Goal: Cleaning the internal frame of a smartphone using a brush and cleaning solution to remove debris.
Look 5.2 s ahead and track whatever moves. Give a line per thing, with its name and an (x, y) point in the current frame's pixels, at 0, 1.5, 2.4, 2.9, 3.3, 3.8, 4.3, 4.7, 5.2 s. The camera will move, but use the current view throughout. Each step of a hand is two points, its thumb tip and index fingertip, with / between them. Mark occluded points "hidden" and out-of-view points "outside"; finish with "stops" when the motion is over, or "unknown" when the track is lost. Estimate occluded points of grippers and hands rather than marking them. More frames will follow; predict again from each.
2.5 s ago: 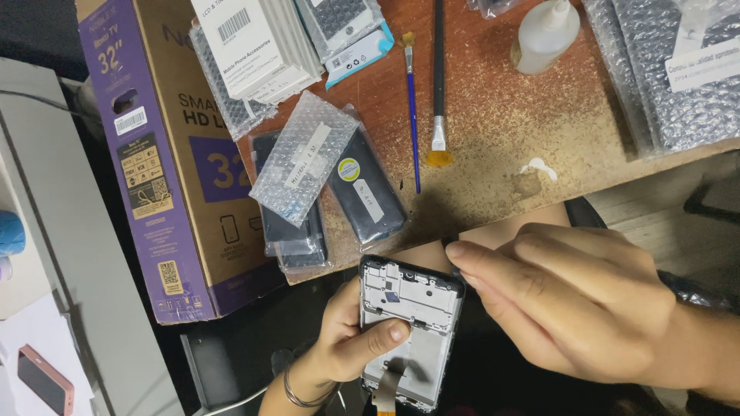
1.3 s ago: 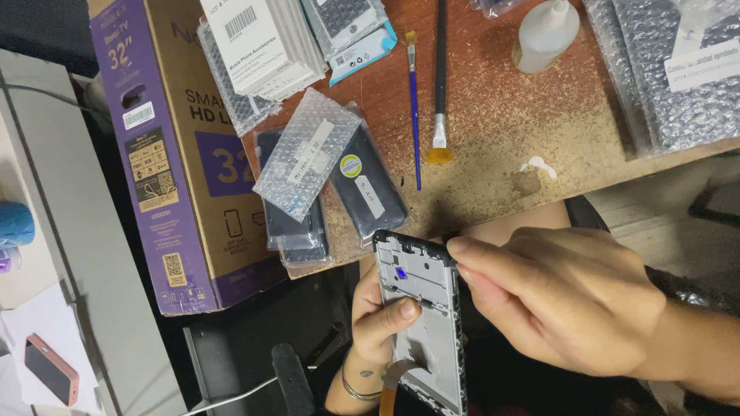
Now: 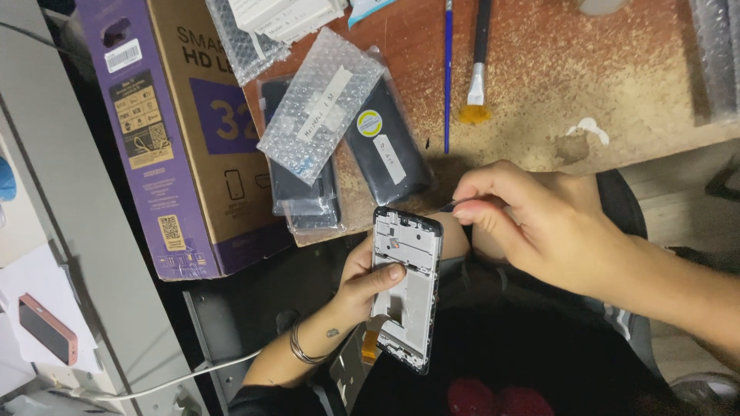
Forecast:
smartphone frame with orange flex cable: (405, 289) (398, 289) (404, 293) (414, 307) (409, 304) (410, 303) (409, 302) stops
small gray pry pick: (447, 208) (424, 240) (463, 221) (461, 227) (475, 243) (474, 242) (469, 251) (462, 243) (460, 244)
left hand: (398, 269)/(408, 240) (396, 271)/(407, 250) (400, 275)/(410, 245) (406, 294)/(410, 263) (404, 297)/(409, 265) (407, 295)/(411, 264) (404, 293)/(405, 259) (400, 287)/(401, 251) (401, 285)/(404, 248)
right hand: (466, 210)/(459, 194) (445, 245)/(435, 240) (480, 235)/(474, 202) (477, 233)/(467, 209) (493, 254)/(494, 218) (491, 251)/(497, 223) (479, 257)/(486, 236) (472, 255)/(477, 237) (469, 254)/(477, 237)

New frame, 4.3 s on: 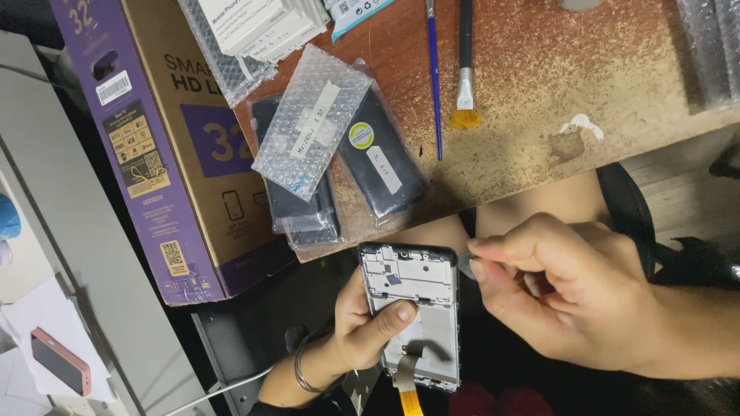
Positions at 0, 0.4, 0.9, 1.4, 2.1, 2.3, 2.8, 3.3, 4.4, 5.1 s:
smartphone frame with orange flex cable: (413, 317) (409, 314) (409, 312) (412, 309) (406, 306) (405, 297) (399, 280) (369, 262) (341, 261) (350, 270)
small gray pry pick: (467, 266) (459, 258) (458, 259) (458, 250) (455, 295) (453, 293) (444, 264) (414, 264) (427, 336) (424, 321)
left hand: (407, 309)/(405, 273) (402, 303)/(401, 265) (403, 301)/(404, 262) (403, 295)/(404, 257) (398, 288)/(406, 253) (397, 284)/(397, 248) (385, 268)/(381, 233) (353, 244)/(350, 213) (320, 245)/(330, 214) (328, 260)/(327, 226)
right hand: (478, 271)/(483, 249) (471, 270)/(474, 251) (467, 269)/(474, 251) (470, 257)/(476, 245) (469, 304)/(469, 276) (467, 301)/(474, 284) (458, 277)/(464, 260) (430, 271)/(433, 250) (443, 351)/(441, 322) (437, 338)/(442, 315)

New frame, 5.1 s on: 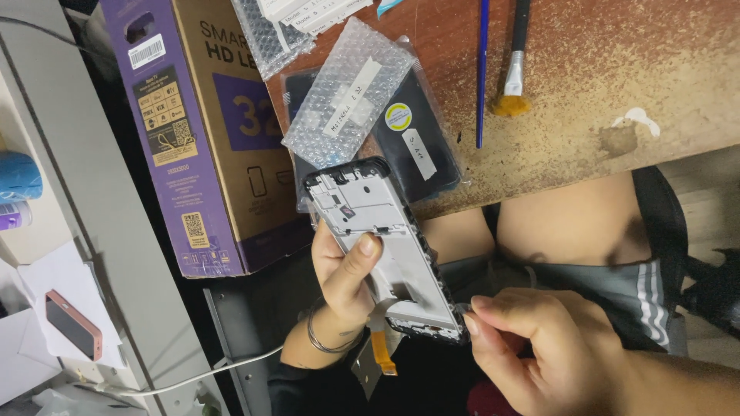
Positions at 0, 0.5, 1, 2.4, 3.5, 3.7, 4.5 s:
smartphone frame with orange flex cable: (388, 252) (416, 270) (417, 273) (438, 281) (442, 297) (438, 297) (441, 321)
small gray pry pick: (462, 310) (475, 281) (480, 292) (497, 271) (511, 269) (517, 273) (539, 285)
left hand: (368, 240)/(367, 205) (405, 259)/(403, 224) (409, 260)/(406, 225) (430, 264)/(428, 230) (437, 280)/(445, 249) (430, 278)/(437, 247) (421, 336)/(444, 294)
right hand: (475, 329)/(483, 305) (487, 293)/(497, 276) (491, 306)/(502, 280) (509, 285)/(520, 268) (524, 279)/(538, 256) (501, 293)/(499, 288) (555, 300)/(567, 277)

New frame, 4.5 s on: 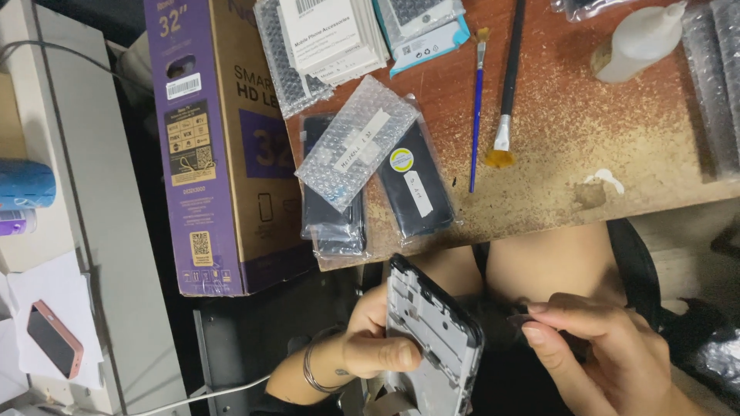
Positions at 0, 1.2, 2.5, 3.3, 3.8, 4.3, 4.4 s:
smartphone frame with orange flex cable: (431, 344) (437, 343) (433, 333) (429, 326) (429, 321) (422, 318) (421, 320)
small gray pry pick: (519, 318) hidden hidden hidden hidden hidden (488, 265)
left hand: (413, 356)/(435, 320) (439, 324)/(454, 303) (440, 314)/(452, 293) (435, 305)/(453, 275) (433, 299)/(448, 273) (424, 295)/(439, 264) (422, 295)/(437, 265)
right hand: (533, 332)/(543, 311) (521, 313)/(488, 302) (486, 323)/(471, 318) (482, 309)/(468, 304) (482, 301)/(467, 295) (503, 248)/(483, 234) (508, 273)/(494, 250)

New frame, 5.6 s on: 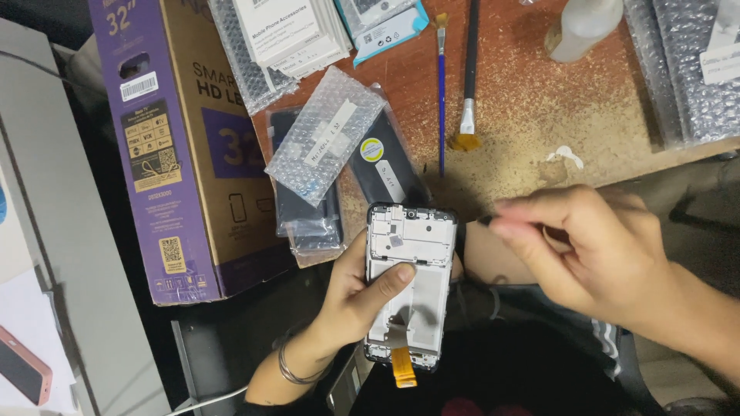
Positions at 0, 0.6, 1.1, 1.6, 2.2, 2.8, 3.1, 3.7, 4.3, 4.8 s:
smartphone frame with orange flex cable: (408, 287) (392, 275) (378, 264) (338, 268) (338, 305) (345, 286) (318, 296) (374, 244) (364, 233) (411, 203)
small gray pry pick: (487, 218) (484, 269) (482, 313) (477, 284) (497, 317) (481, 277) (531, 152) hidden hidden (544, 118)
wide black-handled brush: (472, 55) (472, 55) (472, 55) (472, 55) (472, 55) (472, 55) (472, 55) (477, 35) (491, 44) (692, 246)
left hand: (409, 266)/(411, 236) (382, 250)/(394, 212) (366, 255)/(361, 217) (312, 277)/(309, 236) (309, 305)/(296, 288) (323, 295)/(313, 275) (290, 302)/(285, 279) (362, 214)/(369, 187) (346, 205)/(344, 183) (398, 173)/(389, 148)
right hand: (499, 230)/(512, 208) (531, 362)/(526, 358) (500, 328)/(501, 297) (477, 297)/(494, 281) (476, 321)/(495, 303) (480, 276)/(487, 268) (531, 168)/(533, 153) (462, 76)/(478, 86) (485, 68)/(523, 73) (511, 216)/(539, 237)

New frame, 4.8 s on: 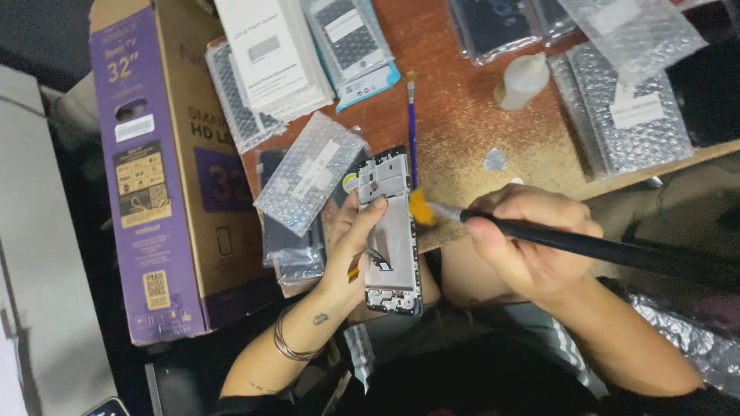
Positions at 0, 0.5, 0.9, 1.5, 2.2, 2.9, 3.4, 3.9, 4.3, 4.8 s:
smartphone frame with orange flex cable: (390, 231) (401, 212) (398, 231) (381, 248) (390, 265) (382, 258) (392, 239) (400, 204) (404, 213) (417, 227)
wide black-handled brush: (590, 246) (644, 196) (617, 226) (568, 277) (573, 219) (542, 206) (468, 137) stops
left hand: (378, 205)/(369, 185) (394, 178)/(393, 171) (389, 191)/(388, 181) (376, 219)/(377, 192) (385, 233)/(385, 212) (375, 227)/(375, 207) (376, 224)/(371, 198) (402, 249)/(374, 188) (401, 247)/(374, 190) (400, 234)/(391, 207)
right hand: (470, 234)/(494, 251) (523, 211)/(518, 224) (514, 221)/(516, 224) (492, 286)/(483, 273) (508, 213)/(504, 204) (480, 197)/(483, 189) (454, 194)/(454, 187) (447, 258)/(414, 220) (447, 282)/(423, 226) (447, 291)/(438, 242)

